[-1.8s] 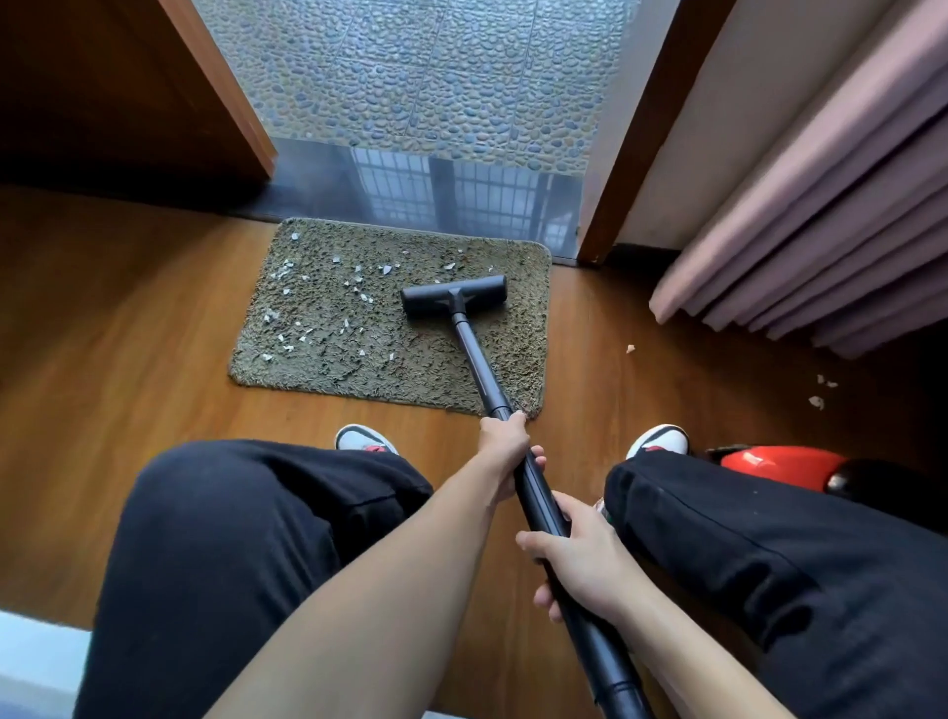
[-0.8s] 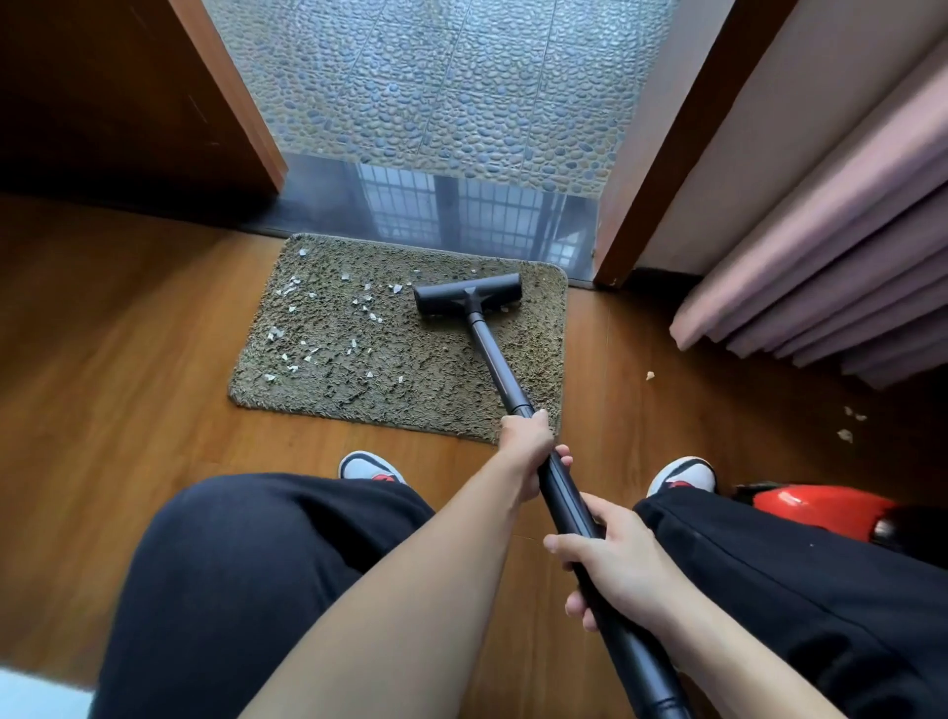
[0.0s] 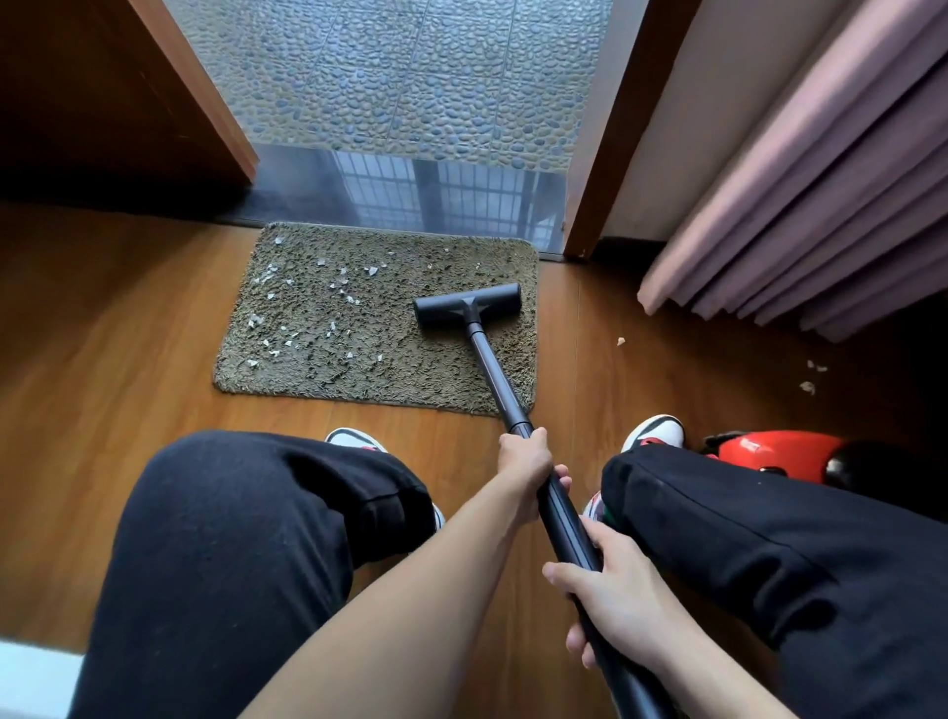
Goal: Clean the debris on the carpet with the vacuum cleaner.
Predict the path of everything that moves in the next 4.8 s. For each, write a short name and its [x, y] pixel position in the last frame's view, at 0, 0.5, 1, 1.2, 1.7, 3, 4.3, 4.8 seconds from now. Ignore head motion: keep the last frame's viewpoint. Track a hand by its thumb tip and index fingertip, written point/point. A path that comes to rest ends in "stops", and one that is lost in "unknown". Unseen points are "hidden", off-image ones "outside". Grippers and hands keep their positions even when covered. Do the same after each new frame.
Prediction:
black vacuum wand with floor nozzle: [520, 427] [486, 376] [535, 435] [544, 457] [517, 395] [540, 422] [451, 470] [398, 395]
left hand: [542, 433]/[538, 446] [510, 387]/[509, 400] [560, 441]/[556, 455] [567, 461]/[563, 474] [538, 402]/[538, 416] [565, 431]/[565, 445] [479, 467]/[483, 485] [431, 399]/[434, 412]
right hand: [542, 561]/[553, 522] [505, 479]/[506, 456] [558, 572]/[570, 536] [570, 600]/[577, 562] [539, 504]/[543, 480] [565, 548]/[568, 522] [479, 612]/[480, 581] [419, 498]/[419, 477]

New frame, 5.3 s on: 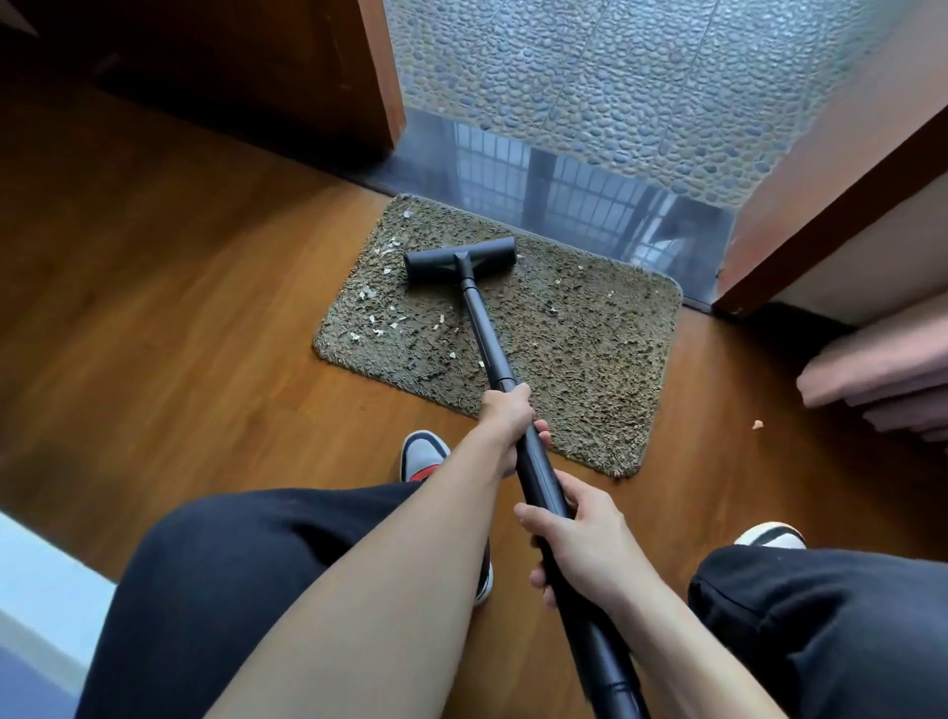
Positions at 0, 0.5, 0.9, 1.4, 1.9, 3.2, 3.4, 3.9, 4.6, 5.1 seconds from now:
black vacuum wand with floor nozzle: [504, 385] [515, 425] [543, 542] [528, 550] [487, 477] [422, 476] [444, 515] [441, 496] [404, 417] [405, 418]
left hand: [529, 393]/[529, 407] [540, 427]/[541, 443] [567, 531]/[568, 547] [556, 535]/[558, 549] [519, 469]/[524, 482] [458, 464]/[465, 483] [477, 500]/[482, 521] [472, 484]/[478, 498] [441, 412]/[447, 426] [443, 415]/[450, 427]
right hand: [518, 507]/[519, 491] [542, 570]/[538, 544] outside/[595, 696] outside/[579, 717] [541, 656]/[531, 607] [465, 643]/[452, 603] [491, 712]/[477, 649] [488, 673]/[474, 622] [437, 551]/[431, 537] [444, 555]/[439, 543]

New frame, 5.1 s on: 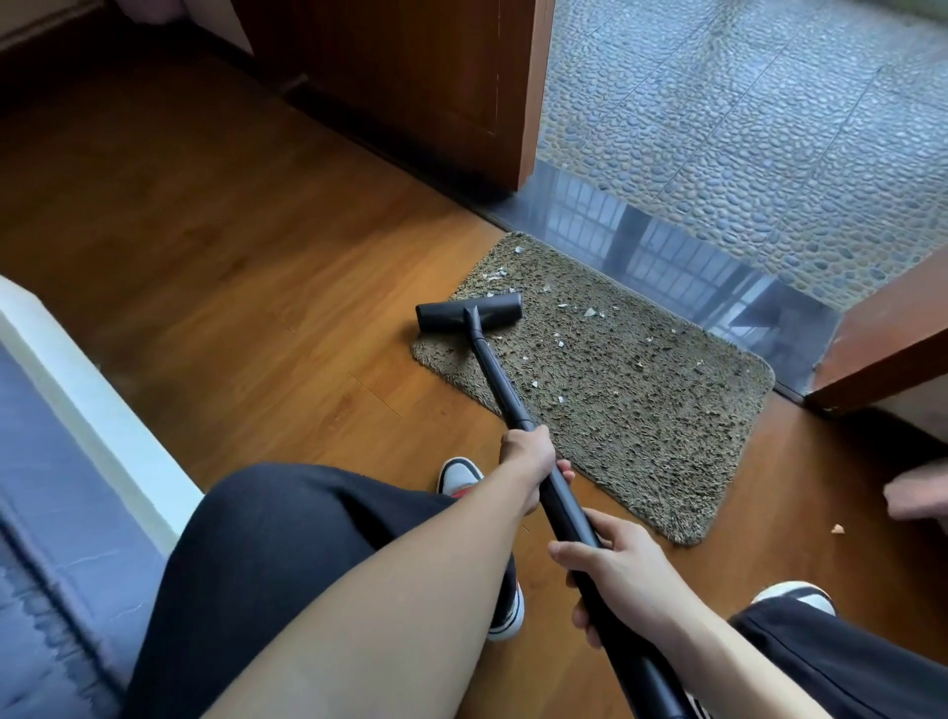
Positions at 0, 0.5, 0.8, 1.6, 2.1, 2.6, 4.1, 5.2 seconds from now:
black vacuum wand with floor nozzle: [521, 424] [550, 542] [553, 533] [556, 487] [583, 552] [547, 483] [628, 594] [660, 672]
left hand: [545, 432]/[548, 446] [569, 539]/[569, 552] [572, 532]/[573, 548] [573, 493]/[571, 504] [599, 553]/[599, 566] [568, 483]/[566, 498] [637, 591]/[634, 606] [669, 665]/[662, 676]
right hand: [551, 551]/[547, 538] outside/[583, 690] outside/[584, 663] [588, 644]/[584, 619] outside/[623, 681] [580, 628]/[578, 602] outside outside

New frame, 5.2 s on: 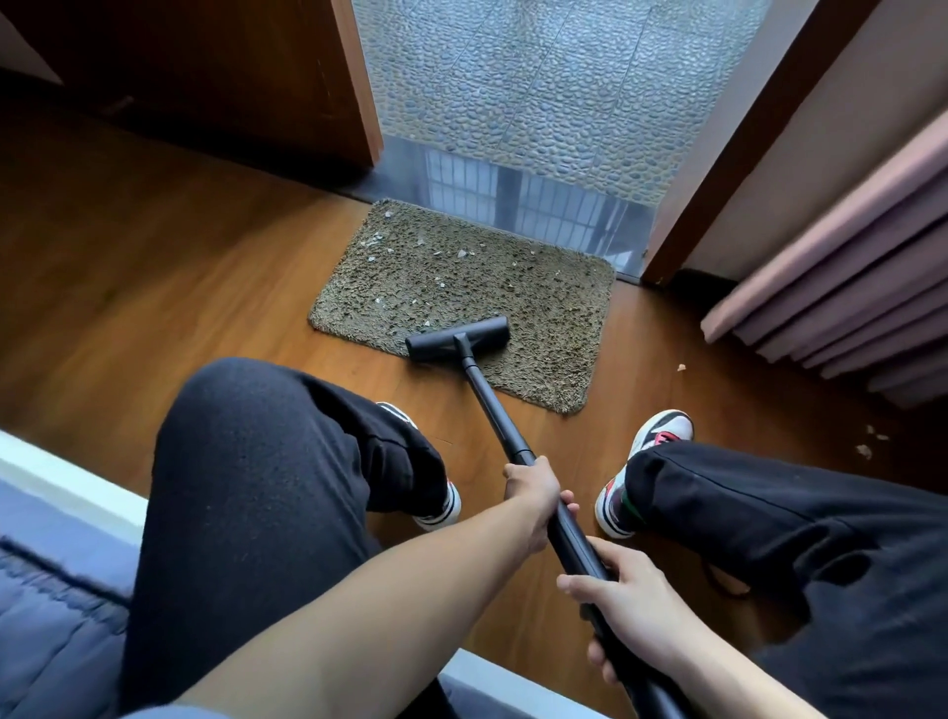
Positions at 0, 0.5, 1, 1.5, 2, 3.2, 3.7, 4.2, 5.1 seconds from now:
black vacuum wand with floor nozzle: [523, 458] [494, 407] [492, 430] [472, 406] [461, 381] [507, 303] [494, 275] [497, 335] [509, 279]
left hand: [538, 462]/[539, 475] [512, 414]/[512, 426] [512, 433]/[515, 449] [492, 412]/[495, 424] [477, 387]/[480, 400] [522, 320]/[519, 329] [509, 290]/[507, 302] [513, 355]/[513, 363] [521, 300]/[519, 308]
right hand: [557, 581]/[556, 541] [520, 504]/[520, 477] [527, 536]/[523, 503] [501, 501]/[501, 473] [487, 466]/[485, 443] [521, 372]/[516, 352] [506, 336]/[504, 328] [507, 420]/[506, 391] [518, 327]/[522, 308]

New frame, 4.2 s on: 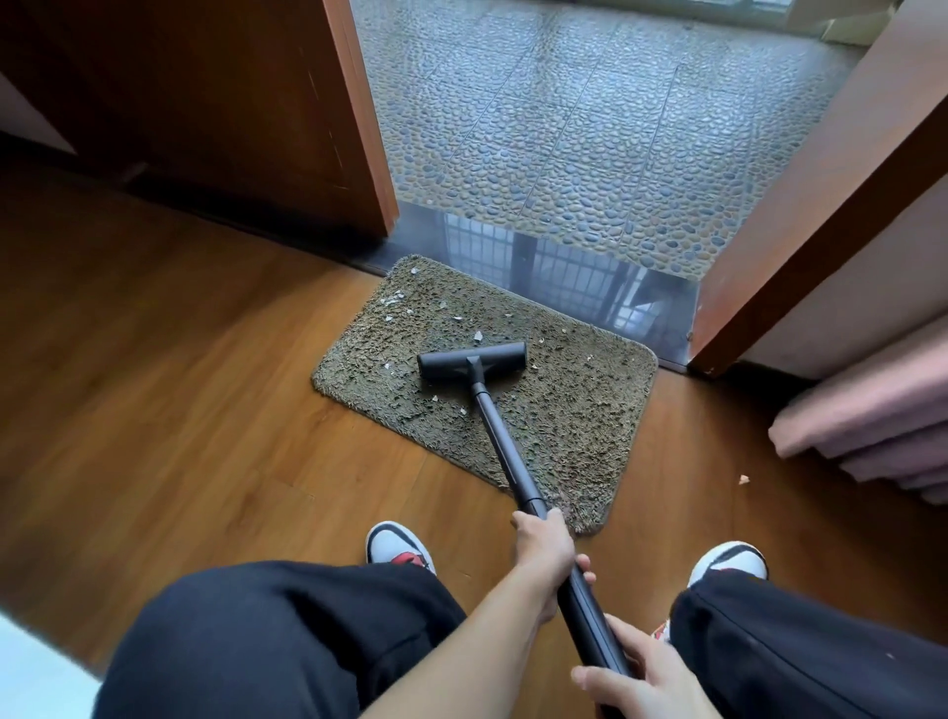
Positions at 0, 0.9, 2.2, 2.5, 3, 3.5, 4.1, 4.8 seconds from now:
black vacuum wand with floor nozzle: [533, 504] [546, 416] [697, 540] [660, 462] [625, 402] [695, 498] [711, 495] [739, 533]
left hand: [552, 514]/[552, 524] [559, 431]/[556, 441] [714, 548]/[714, 558] [674, 473]/[674, 488] [636, 415]/[636, 429] [711, 511]/[705, 522] [717, 507]/[713, 523] [757, 555]/[754, 568]
right hand: [559, 693]/[552, 620] [567, 517]/[569, 479] [796, 710]/[787, 651] [731, 573]/[733, 550] [667, 492]/[666, 473] [773, 628]/[773, 591] [768, 611]/[754, 570] [825, 705]/[807, 668]

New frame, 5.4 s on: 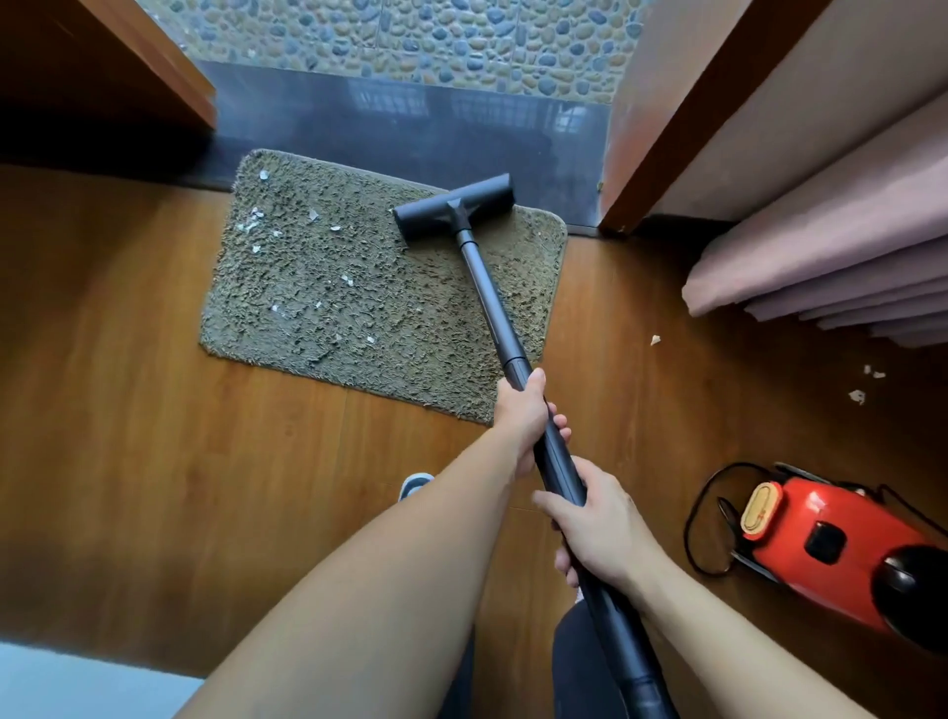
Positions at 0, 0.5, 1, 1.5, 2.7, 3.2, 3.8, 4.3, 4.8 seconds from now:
black vacuum wand with floor nozzle: [520, 375] [523, 416] [482, 402] [428, 333] [423, 434] [399, 416] [482, 515] [475, 529] [528, 556]
left hand: [541, 376]/[537, 388] [547, 417]/[546, 429] [505, 405]/[504, 413] [457, 336]/[453, 349] [446, 435]/[446, 443] [428, 411]/[429, 423] [509, 512]/[493, 510] [499, 517]/[496, 519] [556, 546]/[548, 548]
right hand: [538, 491]/[541, 471] [558, 547]/[559, 522] [515, 526]/[517, 494] [451, 442]/[455, 433] [460, 563]/[468, 515] [447, 533]/[448, 516] [547, 665]/[544, 608] [547, 675]/[539, 635] [608, 699]/[604, 659]

